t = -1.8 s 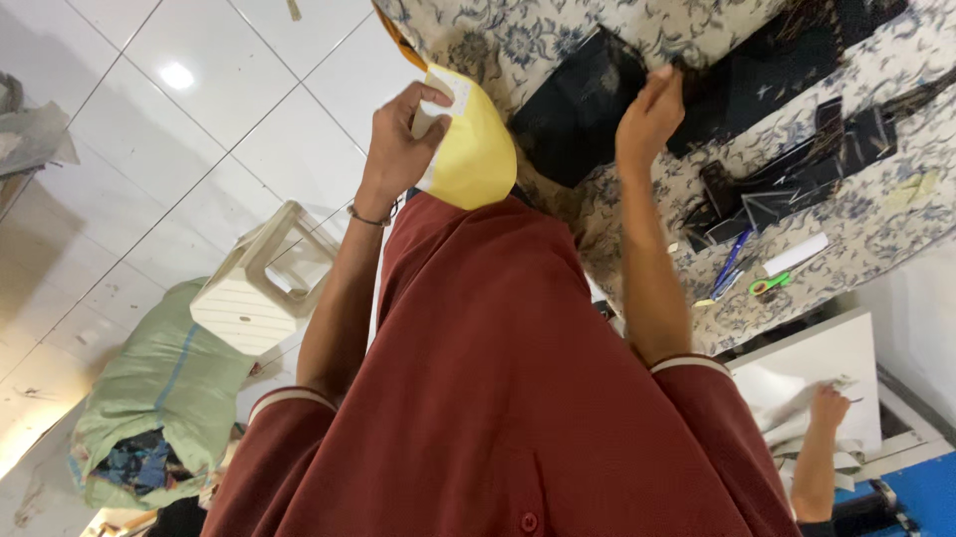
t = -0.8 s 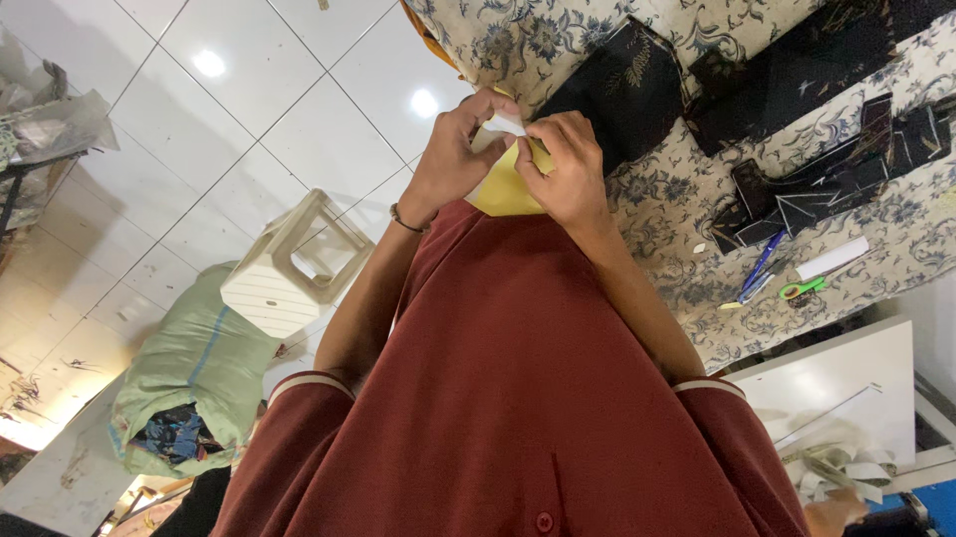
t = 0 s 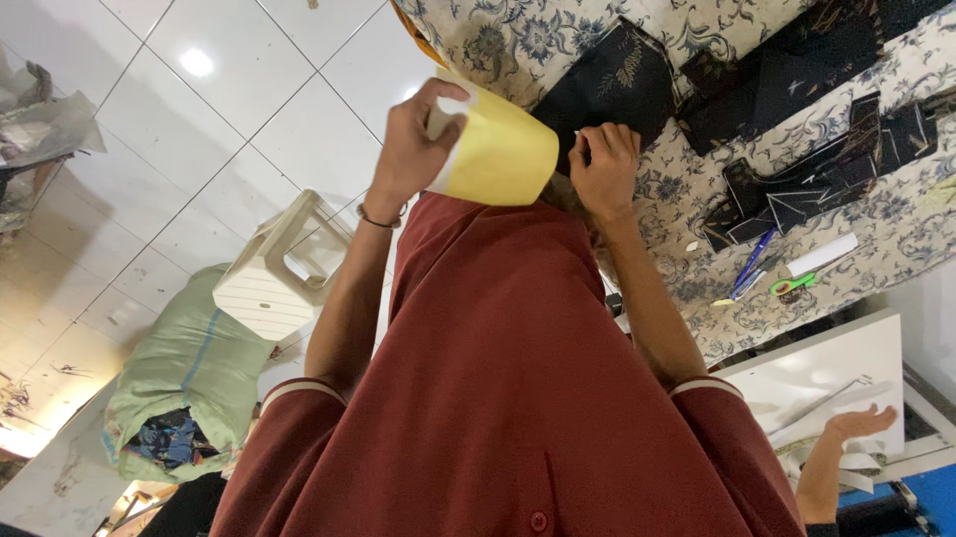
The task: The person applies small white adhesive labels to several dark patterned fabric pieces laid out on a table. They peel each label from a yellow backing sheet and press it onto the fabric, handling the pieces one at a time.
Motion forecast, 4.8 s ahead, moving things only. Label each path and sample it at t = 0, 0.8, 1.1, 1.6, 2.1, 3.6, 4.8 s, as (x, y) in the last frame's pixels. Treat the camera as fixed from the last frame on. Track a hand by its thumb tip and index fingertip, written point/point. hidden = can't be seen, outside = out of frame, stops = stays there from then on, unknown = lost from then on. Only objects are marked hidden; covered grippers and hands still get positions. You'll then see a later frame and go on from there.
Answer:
yellow label backing sheet: (493, 146) (485, 122) (484, 120) (484, 126) (512, 137) (482, 128) (491, 134)
left hand: (463, 121)/(463, 97) (443, 107)/(444, 89) (439, 104)/(440, 86) (441, 112)/(443, 93) (496, 134)/(494, 117) (440, 114)/(443, 93) (450, 119)/(453, 102)
right hand: (581, 135)/(583, 134) (552, 157)/(564, 140) (564, 153)/(567, 138) (627, 112)/(628, 109) (540, 140)/(548, 124) (585, 127)/(587, 131) (579, 151)/(582, 146)

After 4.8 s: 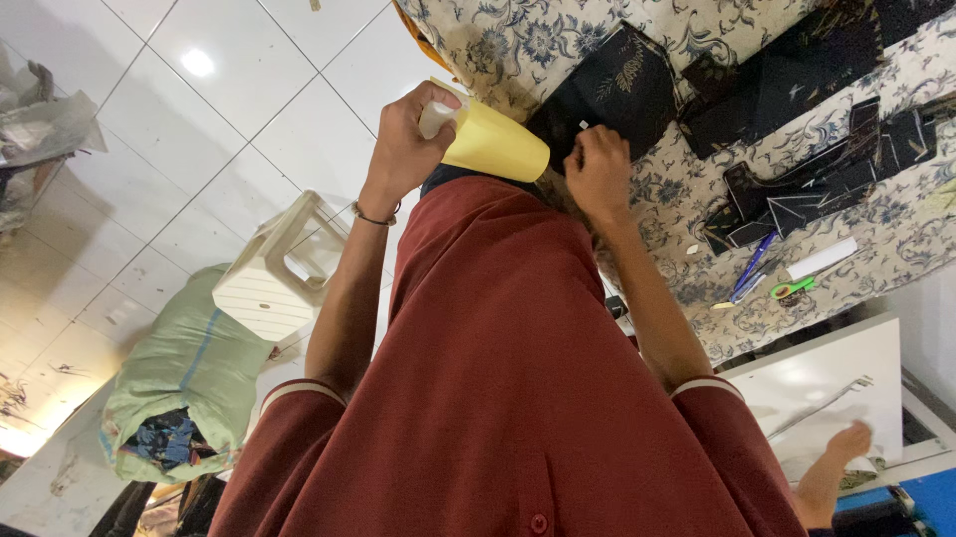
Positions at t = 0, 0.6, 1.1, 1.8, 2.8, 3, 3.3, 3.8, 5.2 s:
yellow label backing sheet: (490, 139) (529, 156) (510, 161) (519, 172) (500, 151) (498, 153) (499, 151) (518, 156) (506, 168)
small white label: hidden hidden hidden (549, 138) (583, 126) (583, 126) hidden hidden hidden
left hand: (449, 124)/(452, 107) (492, 143)/(492, 129) (505, 153)/(508, 132) (490, 155)/(500, 134) (461, 136)/(462, 114) (460, 139)/(461, 118) (459, 137)/(459, 117) (483, 142)/(481, 127) (471, 151)/(485, 128)
right hand: (577, 154)/(581, 149) (636, 101)/(646, 96) (517, 151)/(527, 141) (552, 141)/(554, 137) (555, 165)/(567, 143) (563, 154)/(565, 147) (581, 146)/(584, 145) (646, 81)/(643, 85) (575, 137)/(576, 136)

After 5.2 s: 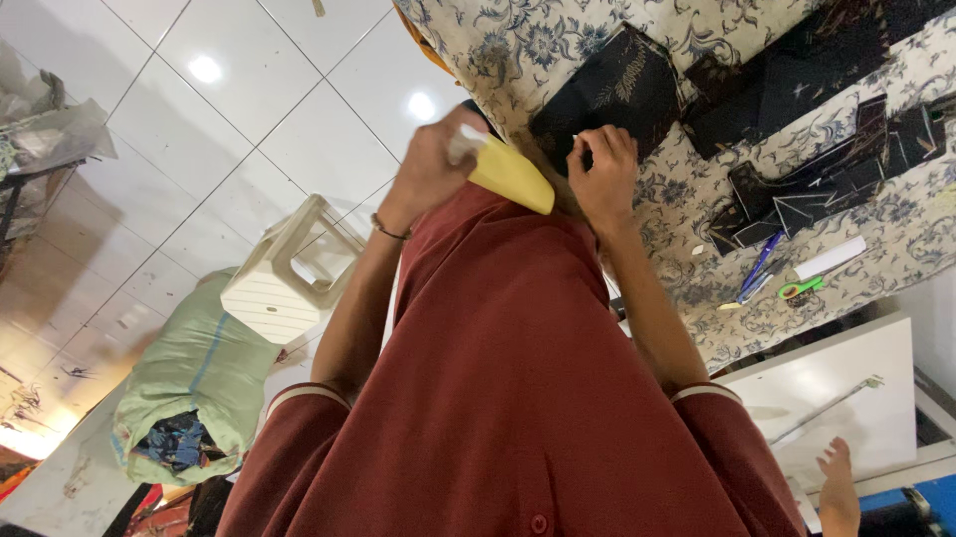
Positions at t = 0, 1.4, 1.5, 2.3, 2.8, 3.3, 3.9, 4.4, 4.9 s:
yellow label backing sheet: (508, 172) (510, 165) (510, 166) (475, 127) (484, 136) (507, 149) (529, 148) (543, 139) (498, 129)
left hand: (474, 155)/(488, 131) (489, 150)/(485, 102) (488, 152)/(483, 108) (442, 113)/(435, 94) (460, 117)/(452, 100) (490, 133)/(478, 104) (488, 127)/(479, 107) (494, 130)/(487, 108) (449, 100)/(446, 87)
right hand: (578, 141)/(579, 140) (519, 171)/(523, 168) (521, 170)/(524, 167) (570, 167)/(574, 153) (620, 133)/(625, 134) (591, 122)/(602, 105) (543, 142)/(548, 116) (564, 125)/(569, 103) (529, 166)/(527, 155)

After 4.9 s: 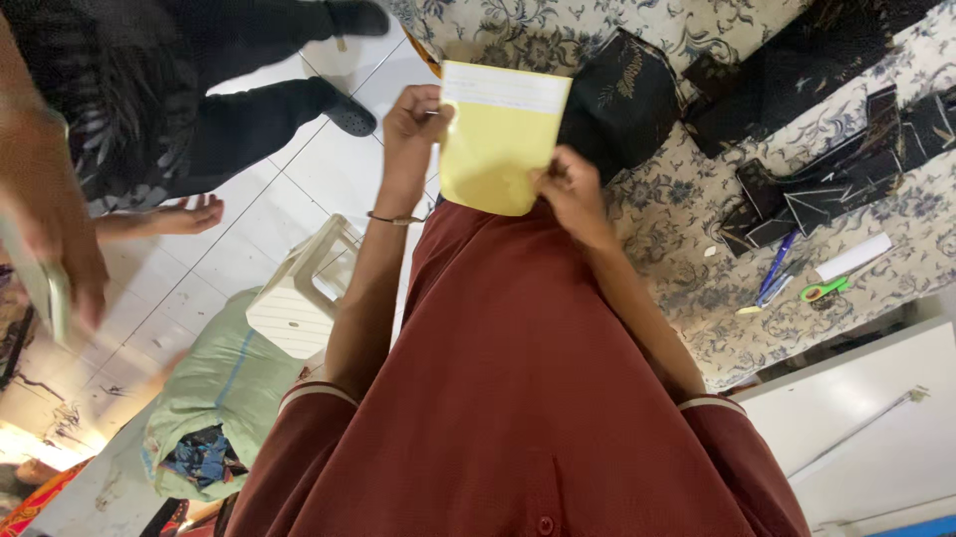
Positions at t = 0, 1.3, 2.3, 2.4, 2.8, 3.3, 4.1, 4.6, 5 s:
yellow label backing sheet: (499, 137) (472, 133) (445, 127) (443, 128) (457, 115) (470, 102) (508, 152) (511, 160) (467, 128)
dark fabric stack with white outlines: (621, 101) (621, 101) (611, 106) (608, 106) (603, 111) (597, 112) (614, 103) stops
small white label: hidden hidden hidden hidden hidden hidden hidden (524, 126) (552, 134)
left hand: (449, 110)/(446, 98) (427, 102)/(436, 92) (416, 99)/(424, 91) (417, 96)/(424, 88) (431, 83)/(439, 75) (444, 70)/(452, 64) (506, 132)/(511, 123) (507, 139)/(517, 125) (450, 107)/(460, 102)
right hand: (531, 174)/(530, 163) (521, 140)/(516, 122) (584, 136)/(588, 127) (601, 133)/(607, 123) (637, 127)/(651, 117) (633, 118)/(646, 110) (517, 134)/(528, 120) (529, 136)/(532, 127) (580, 149)/(581, 147)

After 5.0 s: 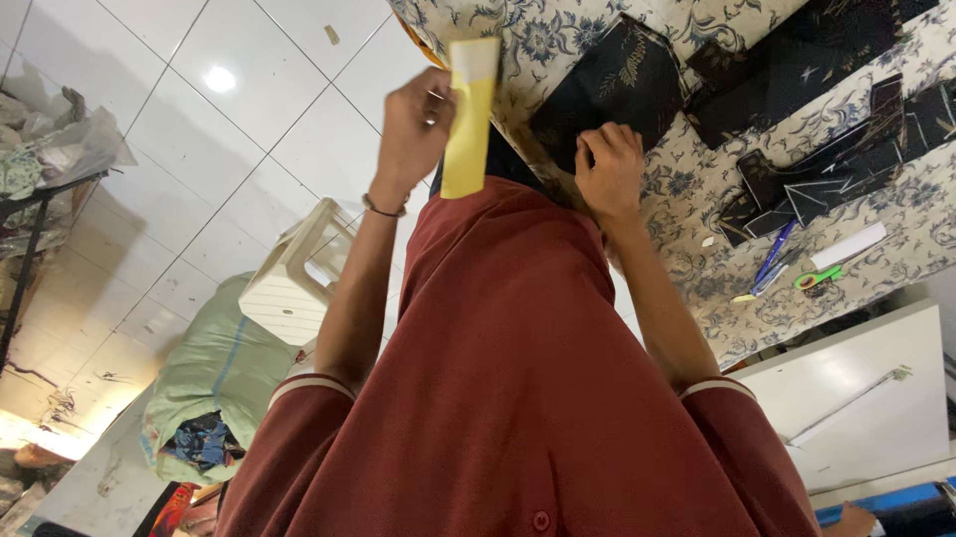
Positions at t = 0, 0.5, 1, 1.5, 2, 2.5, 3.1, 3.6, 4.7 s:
yellow label backing sheet: (469, 119) (457, 109) (458, 106) (472, 101) (498, 59) (492, 10) (497, 26) stops
dark fabric stack with white outlines: (612, 87) (612, 87) (615, 92) (612, 92) (610, 102) (598, 109) (599, 114) (616, 99) (691, 173)
small white label: (555, 122) (582, 129) (585, 127) hidden hidden hidden hidden hidden hidden
left hand: (451, 98)/(461, 93) (436, 91)/(433, 98) (435, 86)/(435, 95) (453, 79)/(452, 87) (464, 43)/(475, 41) (453, 45)/(444, 51) (566, 124)/(563, 135) (542, 70)/(548, 117) (717, 184)/(711, 151)
right hand: (584, 137)/(585, 135) (583, 141)/(585, 133) (577, 161)/(580, 146) (623, 126)/(627, 128) (613, 96)/(663, 81) (603, 103)/(652, 86) (598, 105)/(646, 76) (576, 149)/(599, 124) (714, 225)/(708, 199)

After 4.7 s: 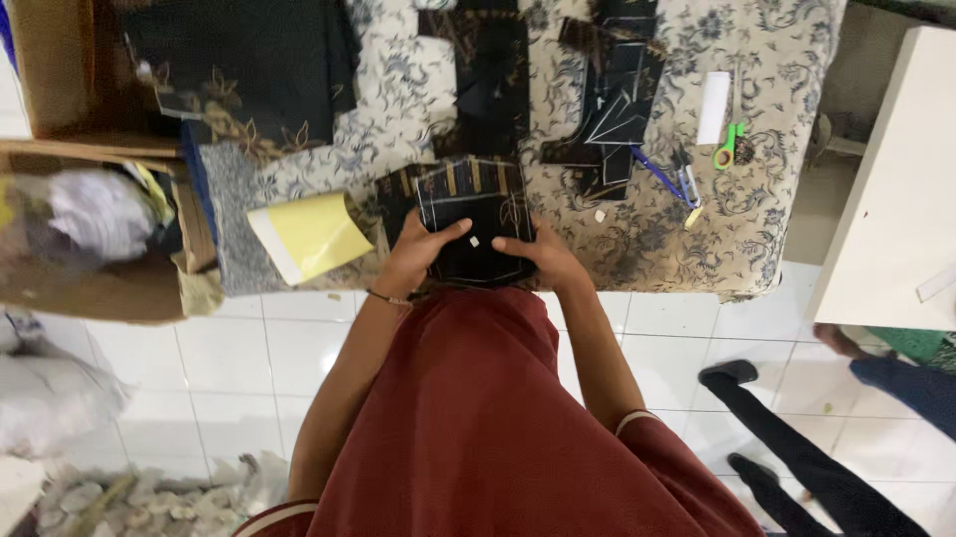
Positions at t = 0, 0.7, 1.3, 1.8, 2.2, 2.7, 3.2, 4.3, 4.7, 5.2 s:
yellow label backing sheet: (311, 236) (311, 236) (311, 236) (311, 236) (311, 236) (333, 216) (313, 256) (362, 268) (369, 269) (342, 258)
dark fabric stack with white outlines: (475, 221) (659, 84) (653, 91) (643, 79) (630, 93) stops
dark fabric stack with gold stripes: (397, 200) (397, 200) (397, 200) (397, 200) (397, 200) (397, 200) (455, 207) (475, 186) (466, 183) (454, 188)
left hand: (468, 224)/(458, 206) (631, 109)/(609, 84) (630, 116)/(606, 97) (511, 197)/(503, 194) (348, 264)/(336, 267) (321, 247)/(293, 264) (283, 274)/(277, 271) (329, 258)/(329, 248) (343, 264)/(337, 249) (310, 256)/(313, 244)
right hand: (505, 241)/(503, 223) (688, 94)/(692, 83) (695, 94)/(743, 44) (600, 86)/(626, 49) (542, 150)/(562, 115) (413, 243)/(414, 222) (430, 203)/(408, 152) (472, 226)/(500, 207) (461, 224)/(492, 209) (437, 240)/(450, 238)

